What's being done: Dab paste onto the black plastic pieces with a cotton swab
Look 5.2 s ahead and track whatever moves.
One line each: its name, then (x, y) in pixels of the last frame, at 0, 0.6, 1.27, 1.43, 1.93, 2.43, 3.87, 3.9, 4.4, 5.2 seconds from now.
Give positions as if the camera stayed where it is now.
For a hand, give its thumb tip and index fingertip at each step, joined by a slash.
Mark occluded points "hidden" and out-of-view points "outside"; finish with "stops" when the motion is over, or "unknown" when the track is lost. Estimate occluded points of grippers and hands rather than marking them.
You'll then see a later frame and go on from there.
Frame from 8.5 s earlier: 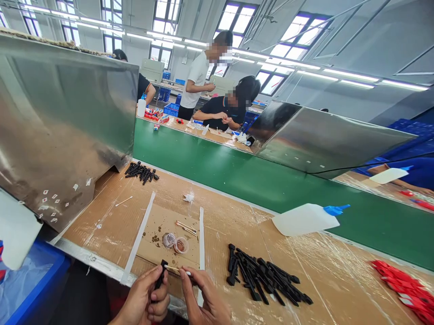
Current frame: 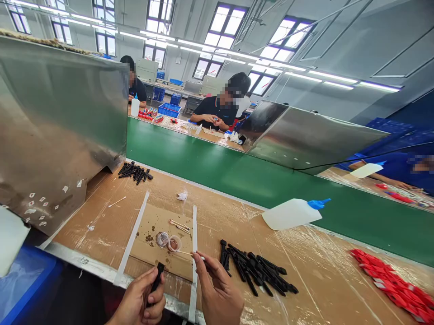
cotton swab: (189, 254) (179, 269) (179, 245) stops
black plastic piece: (155, 283) (155, 281) (139, 179) (141, 165) hidden hidden hidden hidden hidden hidden
black plastic piece: (227, 261) (227, 261) (227, 261) (227, 261) (228, 264) (196, 299) (141, 192) (140, 185) hidden hidden
black plastic piece: hidden hidden hidden hidden hidden hidden (241, 271) (241, 271) (257, 283) (169, 276)
left hand: (156, 267)/(163, 279) (156, 266)/(163, 279) (145, 182)/(143, 182) (146, 167)/(143, 168) (165, 194)/(161, 187) (192, 303)/(197, 297) (148, 195)/(146, 194) (147, 189)/(145, 189) (188, 223)/(181, 222) (169, 263)/(172, 284)
right hand: (194, 259)/(195, 255) (187, 272)/(187, 269) (182, 250)/(185, 241) (200, 260)/(203, 248) (229, 268)/(230, 271) (197, 286)/(194, 278) (239, 274)/(246, 271) (241, 277)/(247, 274) (263, 305)/(258, 300) (196, 264)/(196, 253)

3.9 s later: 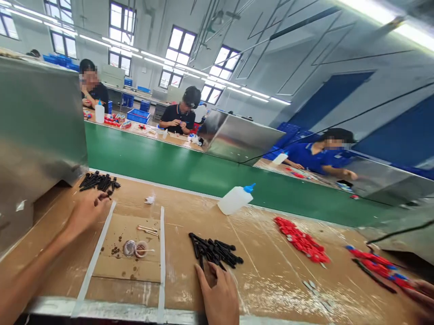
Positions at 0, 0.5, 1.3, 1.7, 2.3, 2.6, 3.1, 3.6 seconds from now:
cotton swab: (146, 251) (146, 251) (146, 251) (144, 249) (155, 248) (147, 265) (140, 268) (139, 268)
black plastic piece: (201, 259) (212, 266) (130, 284) (120, 287) stops
left hand: (109, 200)/(109, 200) (147, 226)/(143, 226) (130, 271)/(135, 292) (120, 274)/(125, 293) (122, 272)/(129, 290) stops
right hand: (200, 264)/(207, 261) (216, 284)/(214, 281) (159, 264)/(160, 254) (145, 249)/(142, 248) (158, 249)/(159, 246) (151, 265)/(152, 262) (144, 269)/(143, 267) (143, 268)/(142, 266)

